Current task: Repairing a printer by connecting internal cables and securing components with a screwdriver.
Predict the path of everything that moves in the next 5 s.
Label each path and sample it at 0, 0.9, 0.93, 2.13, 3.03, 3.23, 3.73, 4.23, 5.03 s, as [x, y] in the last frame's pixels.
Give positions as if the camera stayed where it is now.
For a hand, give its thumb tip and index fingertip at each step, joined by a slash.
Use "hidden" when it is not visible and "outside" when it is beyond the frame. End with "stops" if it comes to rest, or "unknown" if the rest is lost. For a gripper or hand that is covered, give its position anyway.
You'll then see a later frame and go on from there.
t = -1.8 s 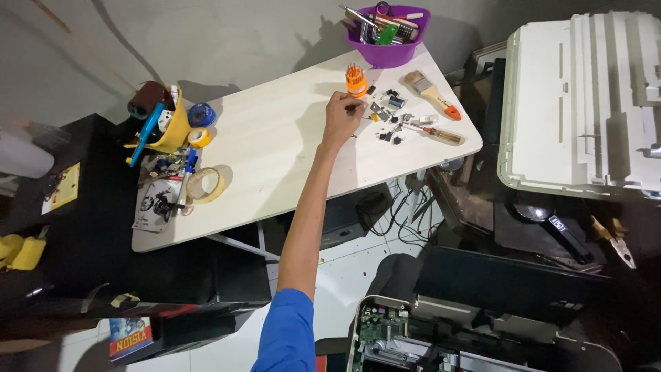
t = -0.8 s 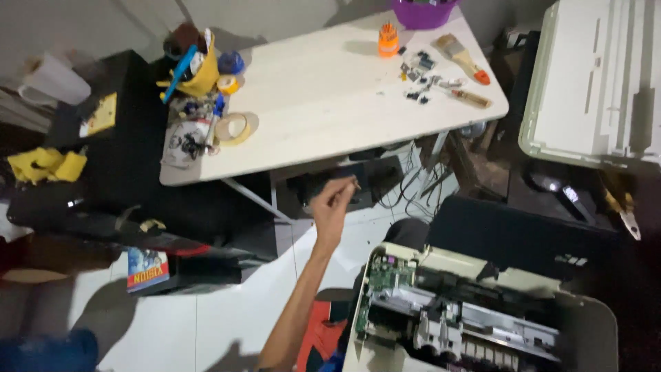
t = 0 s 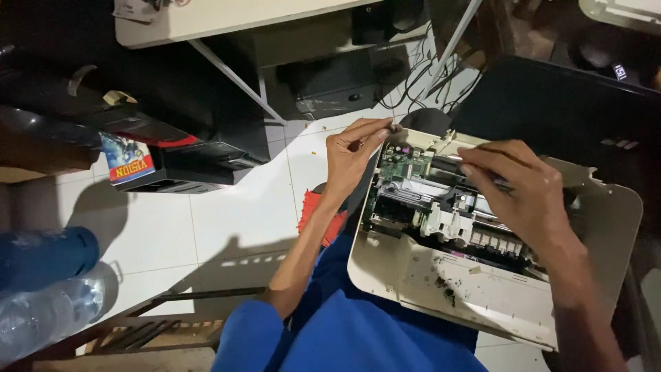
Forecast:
small metal screw: [396, 127] [417, 151] [417, 151] [412, 155] [418, 156] [415, 154] hidden hidden hidden
red-handled screwdriver: [494, 176] [445, 155] [445, 155] [449, 155] [450, 156] [447, 153] [423, 143] hidden hidden
left hand: [386, 134]/[388, 121] [409, 161]/[408, 115] [408, 162]/[408, 115] [403, 162]/[407, 121] [397, 174]/[387, 146] [404, 216]/[410, 198] [396, 189]/[401, 183] [400, 181]/[398, 182] [397, 181]/[394, 185]
right hand: [466, 171]/[462, 154] [438, 166]/[430, 149] [439, 166]/[430, 149] [433, 160]/[427, 150] [438, 160]/[435, 156] [433, 163]/[432, 152] [423, 154]/[416, 143] [430, 142]/[414, 131] [432, 141]/[414, 133]

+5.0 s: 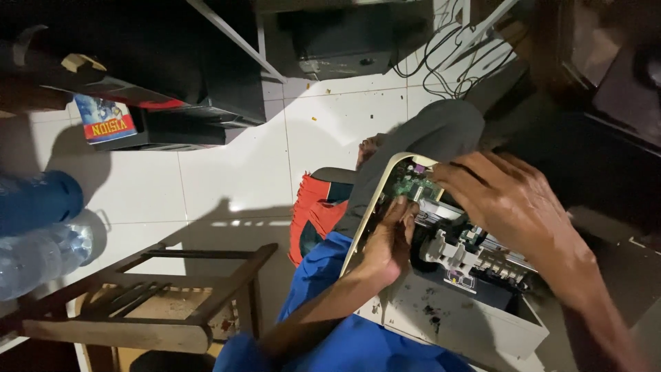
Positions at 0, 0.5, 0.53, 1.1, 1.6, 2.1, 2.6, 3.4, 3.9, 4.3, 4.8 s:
left hand: [405, 201]/[402, 202] [403, 202]/[403, 199] [403, 202]/[404, 198] [402, 204]/[405, 196] [403, 204]/[406, 196] [403, 202]/[407, 193] [404, 206]/[406, 192] [409, 196]/[411, 181] [409, 197]/[410, 185] [407, 195]/[410, 181] [407, 193]/[409, 179]
right hand: [456, 183]/[438, 175] [455, 187]/[436, 178] [454, 186]/[436, 178] [441, 178]/[418, 175] [437, 184]/[416, 175] [432, 185]/[419, 178] [426, 183]/[422, 186] [413, 184]/[421, 175] [412, 182]/[417, 174] [407, 185]/[420, 174] [413, 186]/[419, 175]

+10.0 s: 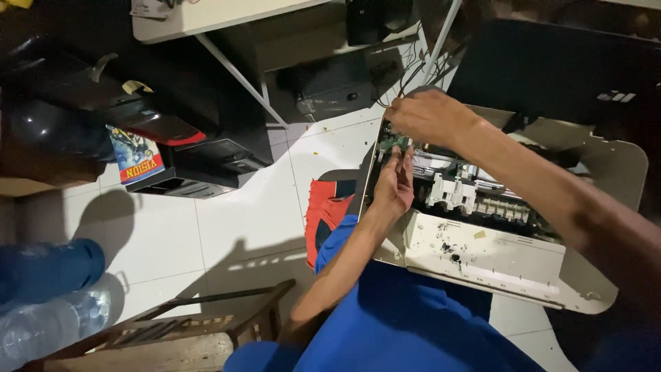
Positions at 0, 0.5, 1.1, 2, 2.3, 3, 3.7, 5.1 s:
right hand: [396, 129]/[402, 120] [406, 125]/[399, 122] [395, 132]/[397, 122] [395, 127]/[406, 128] [411, 127]/[415, 124] [421, 127]/[424, 128] [422, 127]/[420, 131] [432, 135]/[437, 134]

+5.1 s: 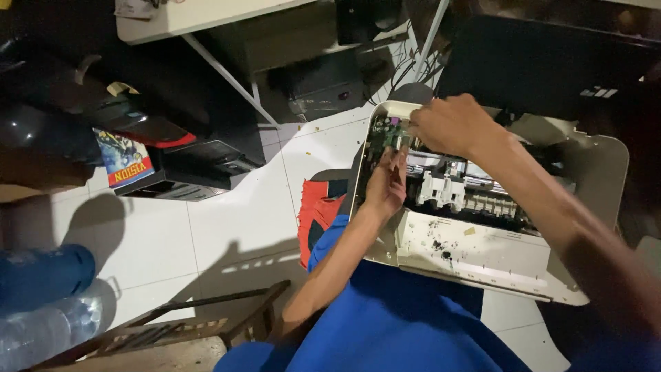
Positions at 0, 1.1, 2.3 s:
red-handled screwdriver: hidden [427, 134] [440, 125]
left hand: [390, 149]/[389, 147] [389, 123]/[393, 109] [410, 131]/[414, 126]

